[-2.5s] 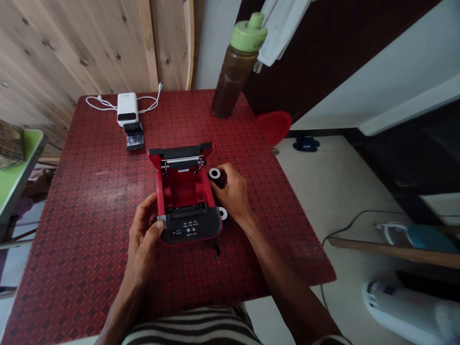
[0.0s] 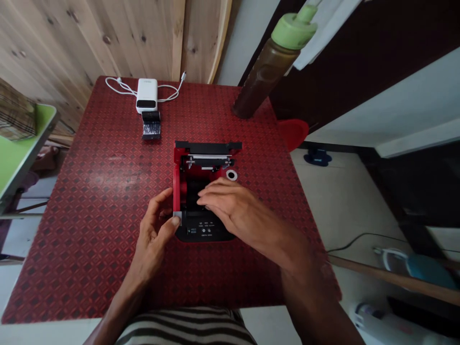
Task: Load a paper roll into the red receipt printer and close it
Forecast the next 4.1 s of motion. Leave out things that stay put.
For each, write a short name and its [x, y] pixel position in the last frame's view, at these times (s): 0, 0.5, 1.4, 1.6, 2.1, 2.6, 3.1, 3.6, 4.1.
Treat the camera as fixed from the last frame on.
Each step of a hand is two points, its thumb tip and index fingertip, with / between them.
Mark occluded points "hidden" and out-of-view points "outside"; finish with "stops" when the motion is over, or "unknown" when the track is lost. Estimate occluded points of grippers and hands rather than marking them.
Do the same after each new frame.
red and black receipt printer: [203, 194] [206, 193] [204, 198] [203, 198] [203, 199] [203, 202] [203, 203] [202, 197] [203, 197]
black paper roll with white end: [199, 194] [203, 198] hidden hidden hidden hidden [206, 201] [206, 201] [198, 192]
left hand: [178, 213]/[174, 190] [178, 171]/[171, 145] [185, 202]/[176, 181] [186, 202]/[176, 181] [179, 212]/[175, 185] [176, 215]/[173, 188] stops
right hand: [207, 203]/[194, 212] [218, 208]/[211, 220] [219, 225]/[210, 224] [215, 226]/[210, 223] [233, 233]/[235, 209] [226, 242]/[227, 218] [227, 242]/[229, 217] [240, 216]/[233, 203] [195, 190]/[187, 193]

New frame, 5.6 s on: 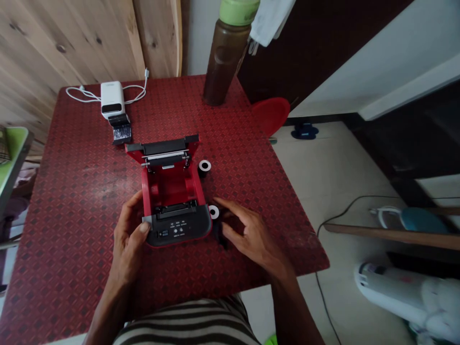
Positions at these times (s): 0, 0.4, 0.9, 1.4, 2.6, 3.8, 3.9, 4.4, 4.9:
black paper roll with white end: [204, 169] [204, 169] [230, 168] [210, 189] [171, 190] [168, 197] [168, 199] hidden hidden
left hand: [146, 218]/[144, 191] [147, 217]/[145, 191] [148, 218]/[146, 191] [149, 218]/[146, 192] [149, 219]/[148, 194] [132, 189]/[128, 165] [127, 169]/[129, 147] [149, 189]/[140, 172] [156, 203]/[149, 181]
right hand: [224, 221]/[211, 202] [210, 181]/[209, 168] [220, 175]/[219, 163] [198, 207]/[204, 186] [177, 185]/[163, 186] [185, 213]/[171, 220] [185, 216]/[172, 222] [185, 226]/[171, 224] [186, 221]/[176, 218]

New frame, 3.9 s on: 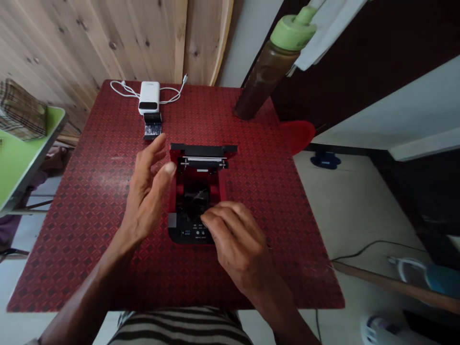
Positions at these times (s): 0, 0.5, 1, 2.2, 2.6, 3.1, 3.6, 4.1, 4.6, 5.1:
black paper roll with white end: [196, 199] hidden hidden hidden [197, 199] [195, 194] [195, 190] [272, 164] [235, 180] [233, 178]
left hand: [171, 164]/[170, 143] [183, 186]/[174, 168] [184, 201]/[176, 178] [175, 210]/[172, 187] [174, 212]/[171, 186] [173, 212]/[172, 187] stops
right hand: [212, 219]/[197, 222] [211, 229]/[195, 223] [211, 224]/[201, 219] [218, 242]/[240, 217] [224, 240]/[241, 214] [193, 196]/[189, 199] [196, 190]/[190, 193] [259, 168]/[272, 163] [223, 181]/[235, 179] [239, 203]/[239, 199]

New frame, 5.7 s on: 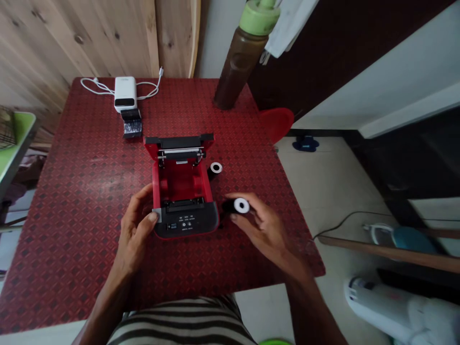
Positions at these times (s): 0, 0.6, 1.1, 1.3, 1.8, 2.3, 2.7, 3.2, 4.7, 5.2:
black paper roll with white end: [237, 206] [178, 185] [180, 189] [180, 189] [179, 191] [179, 192] hidden hidden [180, 188] [180, 188]
left hand: [155, 209]/[155, 185] [157, 209]/[156, 187] [157, 208]/[157, 186] [157, 208]/[156, 186] [156, 209]/[156, 187] [142, 156]/[150, 141] [162, 190]/[150, 171] [164, 194]/[157, 174] [160, 206]/[156, 185] [159, 204]/[154, 183]
right hand: [232, 213]/[225, 201] [188, 185]/[177, 191] [182, 181]/[175, 189] [191, 189]/[174, 197] [183, 190]/[184, 205] [196, 210]/[183, 217] [198, 216]/[185, 217] [194, 213]/[184, 212] [199, 230]/[203, 214] [206, 225]/[210, 197]

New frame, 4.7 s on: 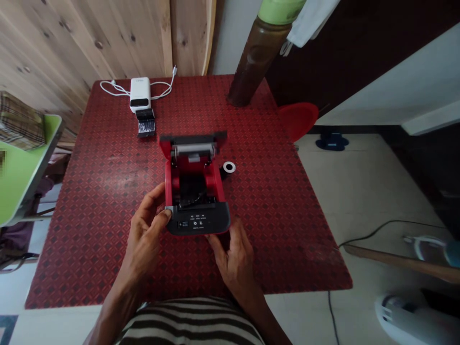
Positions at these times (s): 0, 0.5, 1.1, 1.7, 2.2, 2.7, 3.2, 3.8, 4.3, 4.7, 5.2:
red and black receipt printer: [195, 188] [192, 183] [189, 181] [194, 184] stops
black paper roll with white end: [192, 187] [192, 187] [186, 174] [189, 181] [188, 182] [248, 197] [235, 211] stops
black paper roll with white end: [228, 170] [228, 170] [228, 170] [228, 170] [228, 170] [228, 170] [228, 170] [231, 172] [294, 174] [189, 182] [186, 180]
right hand: [210, 231]/[215, 214] [218, 226]/[223, 197] [194, 174]/[191, 163] [197, 184]/[189, 185] [193, 180]/[188, 182] [238, 201]/[241, 186] [232, 216]/[223, 204] [222, 178]/[224, 169] [267, 185]/[279, 166] [205, 187]/[192, 181] [203, 184]/[191, 185]

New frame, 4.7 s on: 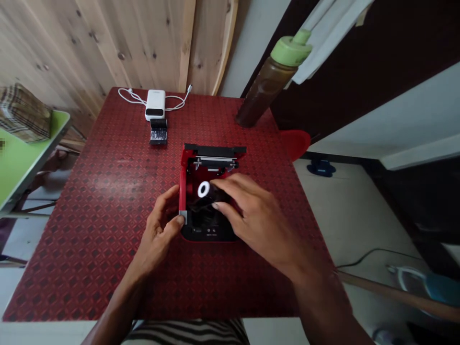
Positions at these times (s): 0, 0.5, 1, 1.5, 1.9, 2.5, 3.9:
black paper roll with white end: [210, 192] [201, 189] [204, 189] [208, 191] [216, 199] hidden hidden
left hand: [185, 211]/[183, 188] [184, 211]/[182, 188] [185, 212]/[182, 188] [177, 207]/[178, 187] [186, 154]/[193, 157] [191, 197]/[184, 179] [184, 210]/[183, 189]
right hand: [219, 198]/[207, 191] [214, 194]/[202, 195] [215, 190]/[197, 190] [219, 205]/[209, 213] [227, 216]/[216, 216] [220, 219]/[215, 217] [229, 240]/[245, 221]

